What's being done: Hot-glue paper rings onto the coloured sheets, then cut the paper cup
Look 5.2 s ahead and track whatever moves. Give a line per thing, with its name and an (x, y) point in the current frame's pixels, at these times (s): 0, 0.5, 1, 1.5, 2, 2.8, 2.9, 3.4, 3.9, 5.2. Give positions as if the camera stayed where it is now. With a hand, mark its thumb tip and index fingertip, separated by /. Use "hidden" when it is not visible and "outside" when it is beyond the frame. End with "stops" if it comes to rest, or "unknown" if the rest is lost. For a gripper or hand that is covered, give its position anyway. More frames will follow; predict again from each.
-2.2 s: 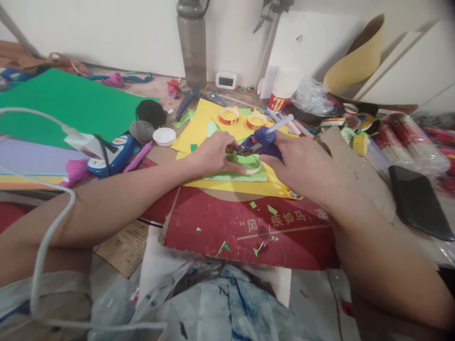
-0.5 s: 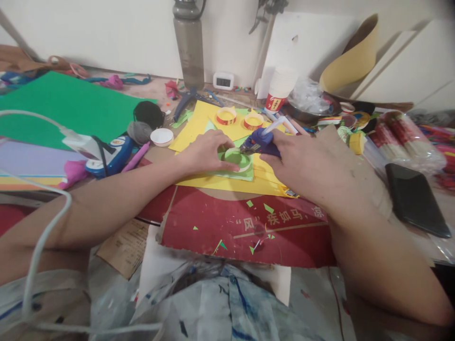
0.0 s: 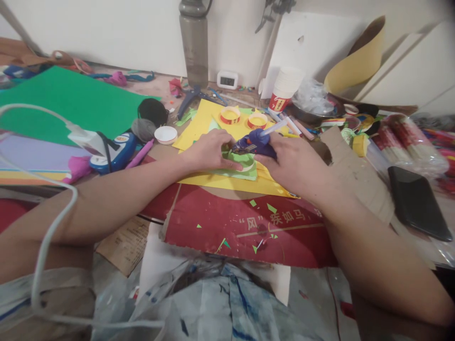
blue hot glue gun: (257, 142) (259, 140) (260, 141) (260, 143) (264, 142) (265, 142) (263, 142) (262, 134) (260, 137) (255, 140)
light green paper sheet: (233, 161) (233, 161) (233, 161) (233, 161) (233, 161) (231, 156) (230, 155) (221, 139) (227, 151) (229, 156)
white paper ring: (242, 160) (242, 160) (242, 160) (243, 160) (242, 160) (241, 162) (241, 162) (227, 147) (234, 153) (235, 155)
left hand: (242, 169)/(230, 155) (240, 170)/(234, 148) (240, 171)/(233, 150) (241, 171)/(233, 151) (240, 170)/(234, 151) (230, 178)/(244, 146) (225, 176)/(244, 143) (214, 159)/(224, 132) (231, 167)/(233, 146) (232, 166)/(230, 147)
right hand: (258, 154)/(257, 149) (262, 154)/(260, 145) (262, 153)/(261, 146) (260, 155)/(261, 151) (267, 157)/(267, 152) (265, 156)/(267, 152) (264, 157)/(266, 154) (262, 148)/(264, 145) (260, 150)/(262, 151) (255, 153)/(257, 151)

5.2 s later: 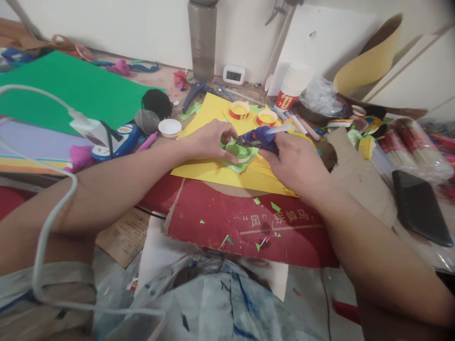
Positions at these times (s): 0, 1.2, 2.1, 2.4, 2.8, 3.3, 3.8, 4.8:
blue hot glue gun: (261, 137) (262, 137) (272, 136) (276, 132) (275, 133) (272, 127) (277, 123) (278, 120)
light green paper sheet: (235, 152) (236, 152) (234, 151) (235, 150) (229, 146) (224, 136) (230, 138) (224, 132)
white paper ring: (240, 152) (239, 152) (239, 152) (240, 154) (238, 151) (231, 142) (236, 147) (224, 142)
left hand: (235, 163)/(235, 143) (235, 161)/(236, 142) (236, 162)/(236, 143) (233, 168)/(236, 146) (231, 141)/(233, 135) (221, 133)/(232, 130) (221, 133)/(217, 124) (211, 130)/(199, 129)
right hand: (261, 150)/(262, 148) (263, 150)/(266, 146) (274, 151)/(273, 144) (275, 147)/(276, 143) (275, 147)/(278, 145) (272, 141)/(273, 139) (276, 137)/(275, 125) (276, 135)/(274, 123)

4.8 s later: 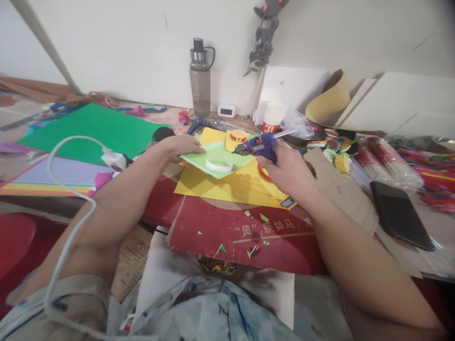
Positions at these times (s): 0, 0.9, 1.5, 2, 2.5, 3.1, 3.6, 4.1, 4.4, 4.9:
blue hot glue gun: (260, 146) (252, 155) (255, 154) (272, 137) (281, 139) (254, 149) (250, 159) stops
light green paper sheet: (217, 157) (227, 172) (227, 172) (227, 172) (227, 172) (232, 170) (233, 172) stops
white paper ring: (219, 165) (212, 178) (214, 177) (213, 175) (213, 175) (216, 174) (221, 171) (224, 171) stops
left hand: (209, 155)/(199, 154) (217, 145)/(215, 147) (212, 190)/(219, 169) (217, 151)/(209, 155) (221, 153)/(216, 147) (216, 178)/(212, 163) (220, 178)/(219, 161) (224, 180)/(226, 159) stops
right hand: (260, 157)/(258, 148) (248, 166)/(253, 164) (251, 166)/(256, 164) (265, 148)/(265, 151) (270, 146)/(271, 149) (252, 161)/(253, 162) (249, 169)/(252, 167) (249, 170)/(251, 170) (244, 171)/(247, 170) (248, 171)/(252, 170)

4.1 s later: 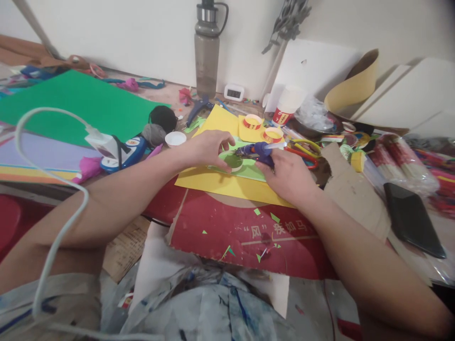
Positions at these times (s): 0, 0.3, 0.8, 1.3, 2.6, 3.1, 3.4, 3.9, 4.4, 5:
blue hot glue gun: (257, 152) (254, 152) (257, 152) (252, 153) (265, 149) (262, 148) (257, 146) (260, 147) (265, 142) (274, 135)
light green paper sheet: (243, 165) (243, 165) (243, 165) (243, 165) (252, 177) (252, 177) (252, 177) (252, 177) (241, 179) (237, 182)
white paper ring: (231, 162) (231, 162) (232, 162) (233, 161) (233, 150) stops
left hand: (230, 172)/(233, 148) (231, 172)/(235, 146) (231, 172)/(234, 145) (231, 170)/(235, 145) (235, 163)/(235, 138) (237, 163)/(234, 141) (237, 163)/(234, 141) (236, 163)/(234, 142) (229, 161)/(235, 136) (234, 165)/(230, 143)
right hand: (258, 163)/(260, 163) (252, 163)/(255, 162) (257, 163)/(261, 162) (250, 164)/(253, 162) (263, 160)/(268, 155) (261, 158)/(266, 152) (256, 157)/(259, 154) (261, 160)/(265, 154) (262, 155)/(265, 149) (269, 150)/(269, 142)

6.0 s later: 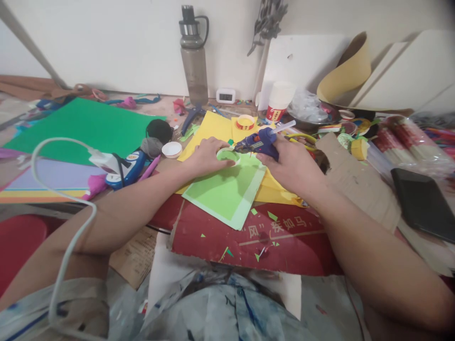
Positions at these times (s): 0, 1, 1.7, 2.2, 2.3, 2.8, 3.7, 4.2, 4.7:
blue hot glue gun: (261, 142) (260, 148) (258, 154) (254, 153) (258, 154) (256, 153) (266, 146) (267, 140) (267, 140)
light green paper sheet: (225, 187) (219, 192) (217, 190) (216, 190) (216, 190) (216, 190) (217, 190) (227, 194) (244, 187)
white paper ring: (229, 159) (231, 164) (232, 168) (233, 167) (232, 167) (231, 167) (232, 166) (228, 161) (228, 162)
right hand: (259, 155)/(259, 149) (260, 160)/(266, 164) (257, 166)/(266, 169) (253, 166)/(260, 168) (254, 167)/(261, 166) (256, 166)/(265, 168) (265, 156)/(281, 164) (266, 151)/(278, 159) (266, 151)/(280, 160)

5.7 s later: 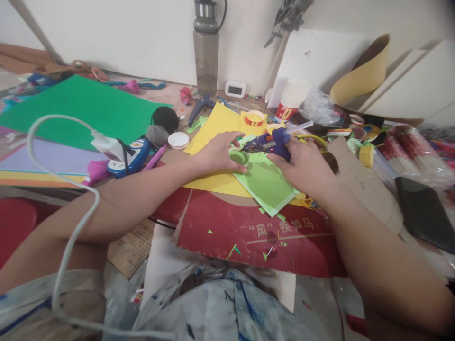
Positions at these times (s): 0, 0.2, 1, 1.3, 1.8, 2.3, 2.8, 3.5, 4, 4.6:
blue hot glue gun: (271, 142) (266, 145) (271, 145) (268, 147) (270, 148) (274, 145) (280, 139) (265, 148) (256, 147) (266, 146)
light green paper sheet: (262, 177) (261, 177) (263, 170) (261, 168) (260, 164) (262, 161) (259, 154) (252, 154) stops
right hand: (267, 155)/(269, 153) (263, 158)/(266, 154) (269, 158)/(275, 153) (268, 158)/(271, 154) (270, 160)/(273, 154) (273, 158)/(279, 153) (276, 153)/(280, 152) (265, 160)/(268, 159) (257, 158)/(260, 157) (266, 158)/(269, 156)

